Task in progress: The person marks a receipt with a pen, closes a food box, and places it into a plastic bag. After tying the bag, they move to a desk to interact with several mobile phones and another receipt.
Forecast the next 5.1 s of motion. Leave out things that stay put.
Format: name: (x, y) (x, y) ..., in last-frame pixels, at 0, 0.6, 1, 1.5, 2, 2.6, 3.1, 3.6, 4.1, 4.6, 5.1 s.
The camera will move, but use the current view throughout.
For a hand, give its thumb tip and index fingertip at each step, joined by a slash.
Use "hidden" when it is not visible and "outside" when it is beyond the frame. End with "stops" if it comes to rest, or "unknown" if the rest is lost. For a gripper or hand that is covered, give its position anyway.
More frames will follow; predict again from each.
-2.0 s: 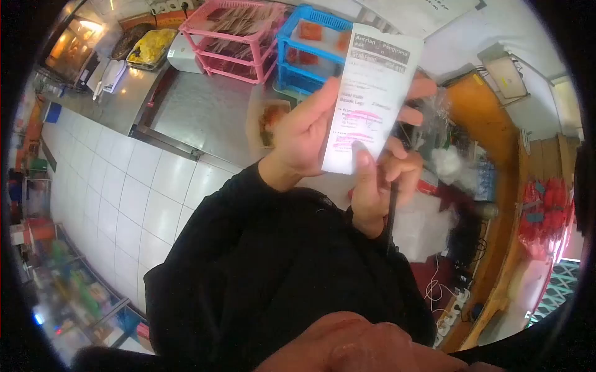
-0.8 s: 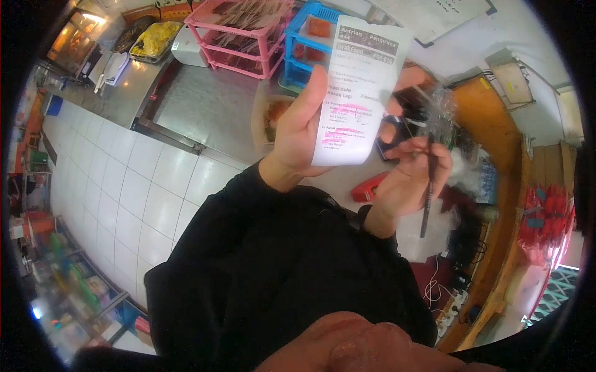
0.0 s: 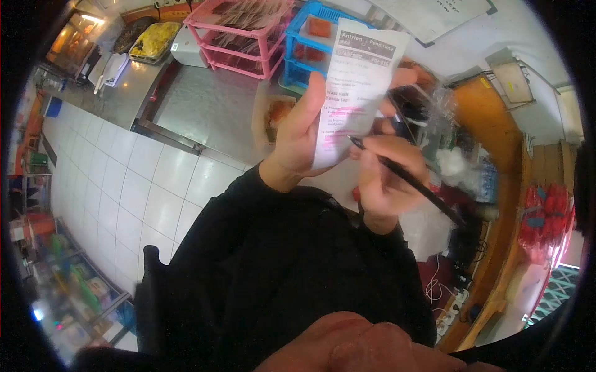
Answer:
white paper receipt: (357, 93) (330, 80) (362, 88) (346, 126) (344, 131) stops
black pen: (405, 179) (388, 177) (458, 176) (419, 189) hidden hidden hidden hidden hidden hidden hidden
white and yellow food box: hidden hidden hidden (324, 130) (322, 130) (316, 170) stops
left hand: (300, 68)/(384, 71) (274, 51)/(350, 38) (329, 56)/(386, 53) (358, 129)/(359, 134) (321, 156)/(314, 157) (297, 164)/(305, 149) (300, 154)/(302, 147) (303, 172)/(297, 151) (301, 156)/(299, 155) (304, 159)/(301, 154) (302, 185)/(327, 176)
right hand: (364, 153)/(375, 141) (337, 147)/(341, 140) (449, 157)/(451, 159) (410, 183)/(411, 184) (401, 155)/(407, 149) (326, 181)/(339, 174) (338, 172)/(349, 169) (329, 186)/(342, 176) (337, 173)/(341, 171) (330, 180)/(337, 178) (320, 193)/(322, 162)

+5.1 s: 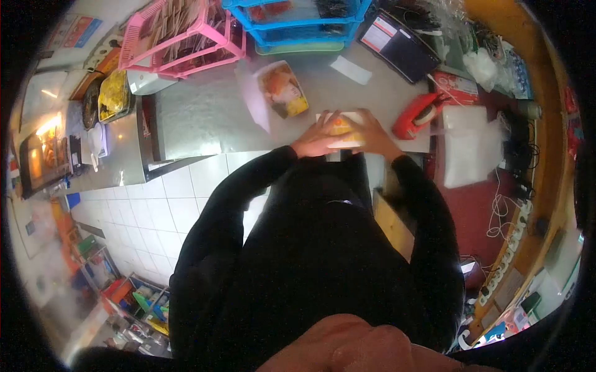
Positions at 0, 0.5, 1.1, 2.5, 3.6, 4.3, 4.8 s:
white and yellow food box: (342, 130) (344, 130) (347, 129) (342, 119) (328, 125) stops
white and yellow food box: (281, 90) (281, 90) (281, 90) (281, 90) (316, 101) (344, 110) (340, 113)
left hand: (333, 151)/(355, 132) (347, 150)/(348, 114) (345, 149)/(348, 110) (348, 119)/(321, 101) (278, 103)/(279, 100) (305, 78)/(305, 67) (319, 111)/(312, 99)
right hand: (355, 151)/(344, 118) (350, 146)/(353, 121) (427, 123)/(422, 124) (396, 73)/(407, 56) (348, 87)/(344, 86) (384, 91)/(393, 86) (366, 110)/(375, 94)

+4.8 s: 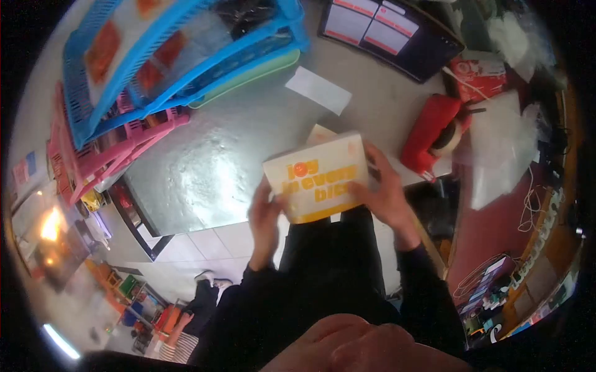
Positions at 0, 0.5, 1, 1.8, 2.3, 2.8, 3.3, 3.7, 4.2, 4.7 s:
white paper receipt: (319, 90) (319, 90) (319, 90) (319, 90) (319, 90) (319, 90) (319, 90) (319, 90) (319, 90) (327, 142)
white and yellow food box: (318, 177) (317, 180) (313, 181) (315, 180) (315, 178) (329, 167) (330, 168) (327, 175) (310, 202) (321, 233)
left hand: (283, 198)/(271, 175) (265, 187)/(264, 175) (261, 189)/(266, 177) (307, 217)/(304, 167) (321, 226)/(338, 199) (324, 205)/(314, 155) (325, 204)/(313, 159) (331, 229)/(278, 184) (308, 242)/(285, 191) (278, 216)/(252, 196)
right hand: (352, 183)/(365, 143) (366, 172)/(365, 148) (366, 177)/(367, 145) (343, 197)/(321, 150) (341, 217)/(317, 190) (439, 169)/(438, 162) (414, 183)/(412, 185) (345, 221)/(365, 230) (352, 136)/(358, 125) (334, 148)/(332, 141)

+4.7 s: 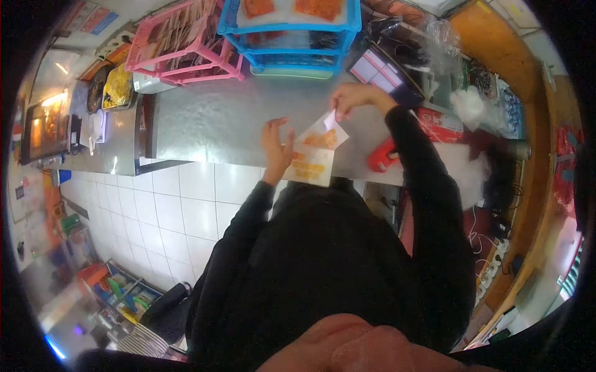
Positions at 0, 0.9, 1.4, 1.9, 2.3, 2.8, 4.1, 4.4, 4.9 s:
white paper receipt: (330, 120) (323, 136) (323, 143) (321, 141) (321, 140) (321, 134) stops
white and yellow food box: (309, 165) (321, 140) (323, 141) (320, 143) (321, 140) (315, 129) stops
small clear plastic bag: hidden hidden hidden hidden hidden hidden hidden (474, 192) (459, 179)
left hand: (297, 132)/(286, 118) (323, 154)/(324, 140) (319, 158)/(321, 143) (320, 161)/(316, 131) (318, 163)/(306, 122) (277, 140)/(260, 130) (367, 102)/(365, 91) (483, 189)/(486, 190) (466, 176)/(469, 175)
right hand: (338, 112)/(337, 111) (357, 164)/(358, 161) (401, 158)/(396, 156) (362, 178)/(363, 182) (338, 144)/(350, 133) (367, 89)/(364, 78) (442, 177)/(445, 177) (474, 195)/(481, 197) (468, 190)/(481, 193)

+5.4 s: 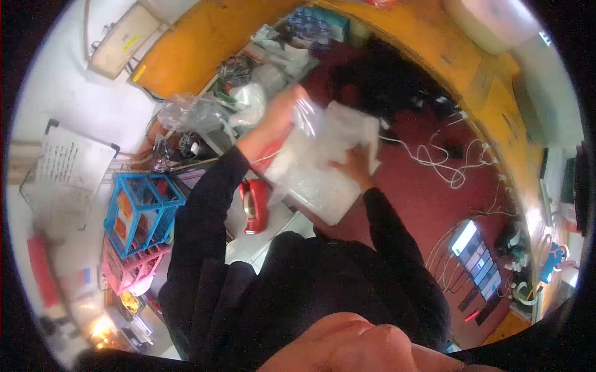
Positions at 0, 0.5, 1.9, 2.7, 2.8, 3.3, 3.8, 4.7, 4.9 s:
small clear plastic bag: (308, 119) (173, 253) (182, 290) (179, 289) (181, 293) hidden hidden (247, 285) (335, 236)
left hand: (297, 91)/(305, 100) (155, 237)/(164, 247) (177, 285)/(176, 282) (176, 272)/(174, 271) (172, 276)/(170, 275) (148, 296)/(144, 292) (143, 288)/(141, 285) (201, 298)/(201, 269) (209, 264)/(215, 250)
right hand: (332, 164)/(345, 136) (197, 256)/(177, 232) (178, 292)/(179, 289) (179, 318)/(180, 315) (181, 324)/(181, 320) (155, 300)/(132, 295) (142, 263)/(143, 260) (246, 289)/(244, 277) (327, 240)/(328, 238)

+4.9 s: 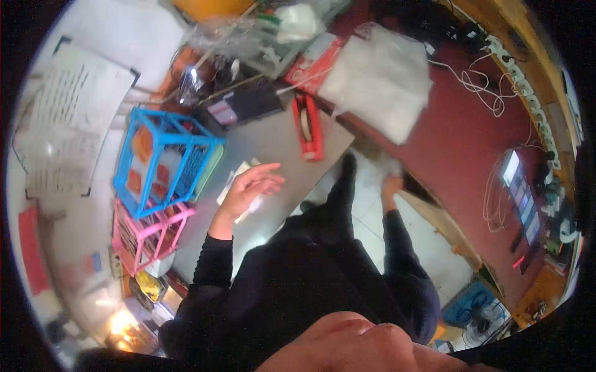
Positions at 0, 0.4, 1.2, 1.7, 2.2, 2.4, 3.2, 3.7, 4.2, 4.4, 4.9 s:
large crumpled clear plastic bag: (223, 39) (223, 39) (223, 39) (228, 40) (230, 62) (184, 132) (212, 279) (210, 244) (256, 222) (250, 225) (243, 226)
left hand: (269, 184)/(277, 166) (379, 61)/(387, 55) (377, 54)/(375, 48) (227, 17)/(221, 13) (116, 78)/(128, 66) (174, 202)/(132, 197) (191, 324)/(183, 300) (206, 284)/(194, 279) (242, 243)/(227, 234) (231, 237)/(220, 233) (223, 236)/(209, 233)
right hand: (383, 175)/(383, 172) (384, 160)/(385, 159) (403, 59)/(410, 53) (430, 63)/(433, 58) (257, 48)/(257, 33) (192, 162)/(191, 147) (203, 263)/(189, 256) (204, 234)/(198, 224) (285, 15)/(293, 8) outside (311, 13)/(318, 14)

